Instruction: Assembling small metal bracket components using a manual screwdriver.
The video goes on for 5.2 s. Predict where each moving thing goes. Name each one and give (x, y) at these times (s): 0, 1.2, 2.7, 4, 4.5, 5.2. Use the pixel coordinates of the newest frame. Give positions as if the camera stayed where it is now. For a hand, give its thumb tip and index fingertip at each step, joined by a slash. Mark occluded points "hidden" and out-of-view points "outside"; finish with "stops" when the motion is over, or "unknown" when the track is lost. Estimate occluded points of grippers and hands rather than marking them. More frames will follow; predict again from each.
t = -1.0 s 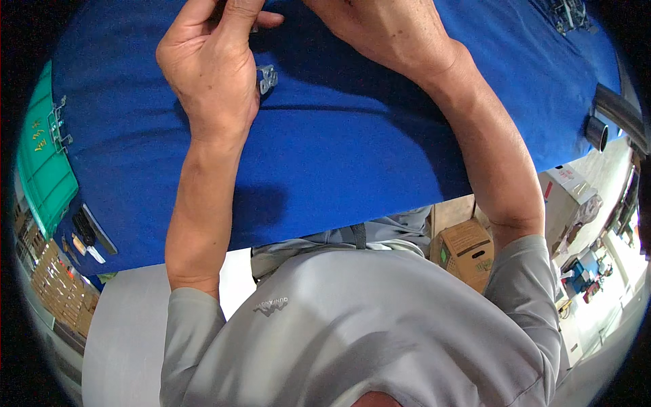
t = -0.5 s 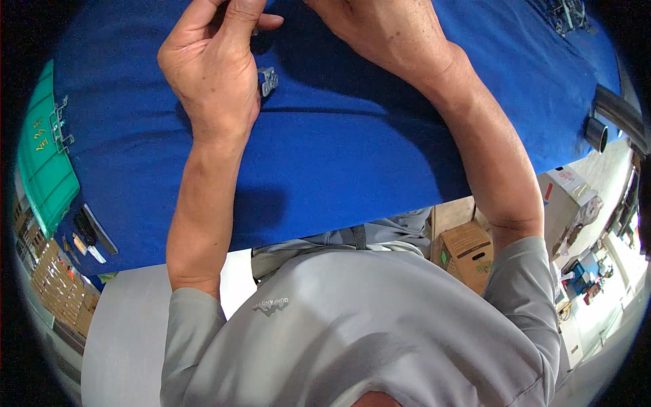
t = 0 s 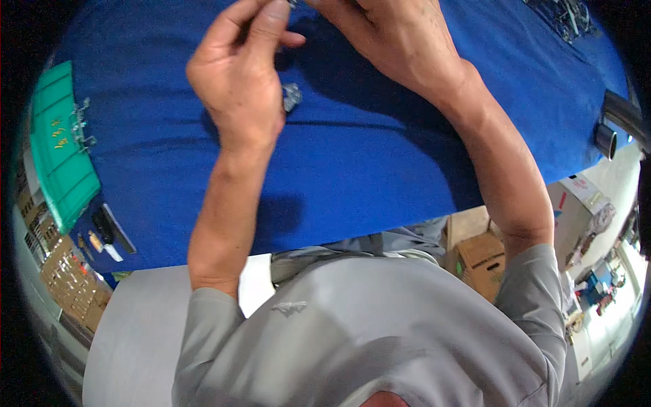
small metal bracket: (291, 97) (291, 101) (282, 100) (290, 79) stops
steel thermos cup: (605, 140) (605, 140) (605, 140) (598, 131) (598, 131) (614, 315)
left hand: (277, 2)/outside (276, 16)/outside (264, 19)/(265, 1) (278, 9)/outside stops
right hand: outside (325, 9)/outside (308, 19)/(328, 13) (588, 119)/(608, 142) (587, 119)/(604, 138) unknown

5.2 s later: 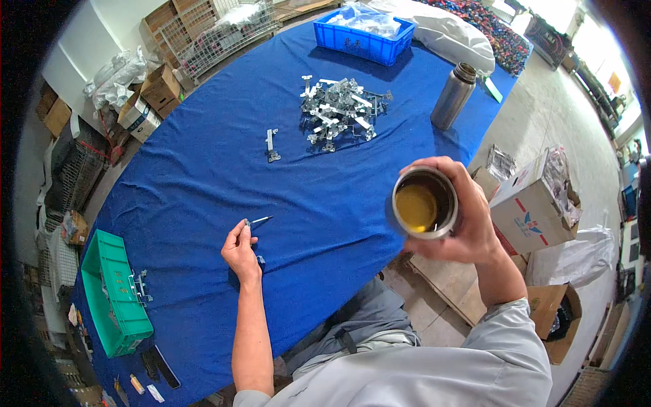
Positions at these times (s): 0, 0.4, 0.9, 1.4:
steel thermos cup: (423, 205) (399, 366) (388, 405) outside
right hand: (407, 241)/(418, 162) (385, 374)/(371, 315) (363, 404)/(370, 403) outside

